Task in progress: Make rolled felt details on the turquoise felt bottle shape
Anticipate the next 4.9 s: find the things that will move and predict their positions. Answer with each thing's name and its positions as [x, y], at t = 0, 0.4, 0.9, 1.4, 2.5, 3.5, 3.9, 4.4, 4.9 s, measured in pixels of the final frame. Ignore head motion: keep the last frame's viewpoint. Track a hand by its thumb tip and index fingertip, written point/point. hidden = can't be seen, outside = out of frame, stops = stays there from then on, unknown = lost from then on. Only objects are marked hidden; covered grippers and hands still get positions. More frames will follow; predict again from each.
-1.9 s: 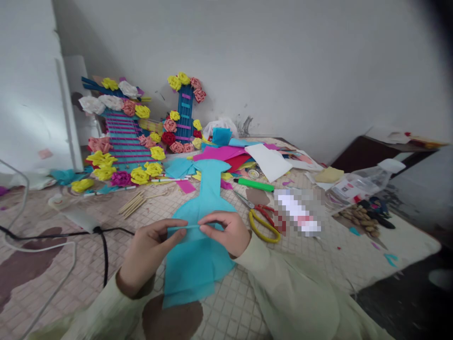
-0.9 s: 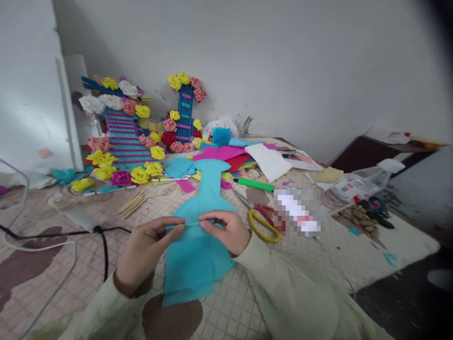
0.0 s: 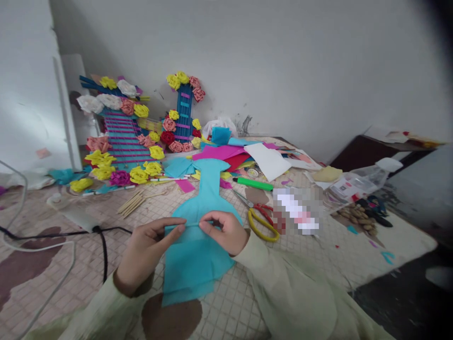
left hand: [184, 229]/[183, 225] [186, 230]/[185, 226] [183, 229]/[184, 224] [181, 227]/[182, 221] [187, 230]/[186, 227] [184, 227]/[187, 226] [186, 228]/[187, 225] [185, 230]/[187, 224] [193, 233]/[200, 231]

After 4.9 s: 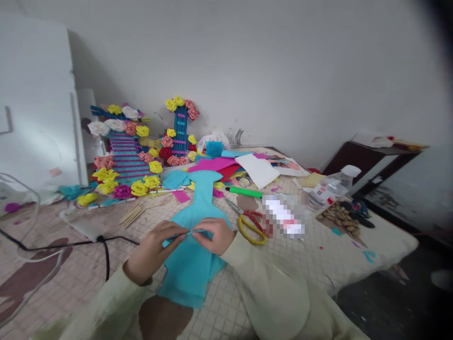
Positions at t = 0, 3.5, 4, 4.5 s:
turquoise felt strip: [186, 269] [171, 174] [176, 175] [177, 176]
scissors with yellow and red handles: [249, 222] hidden hidden [193, 229]
left hand: [185, 237]/[192, 236] [162, 170]/[164, 173] [170, 173]/[169, 174] [170, 174]/[171, 175]

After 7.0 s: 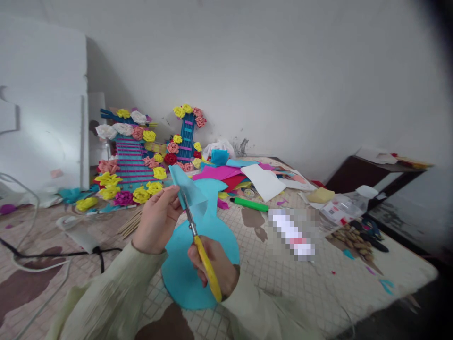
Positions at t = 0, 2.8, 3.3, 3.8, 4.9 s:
left hand: [181, 187]/[181, 188] [185, 188]/[185, 190] [186, 189]/[188, 189] [188, 190]/[191, 189] [190, 192]/[190, 193]

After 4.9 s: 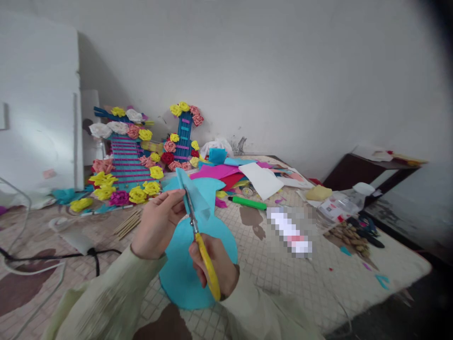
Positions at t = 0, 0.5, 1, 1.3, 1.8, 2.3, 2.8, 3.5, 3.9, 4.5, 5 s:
left hand: [186, 191]/[186, 192] [185, 191]/[186, 193] [187, 192]/[186, 194] [190, 193]/[188, 195] [193, 195]/[190, 201] [194, 198]/[189, 207] stops

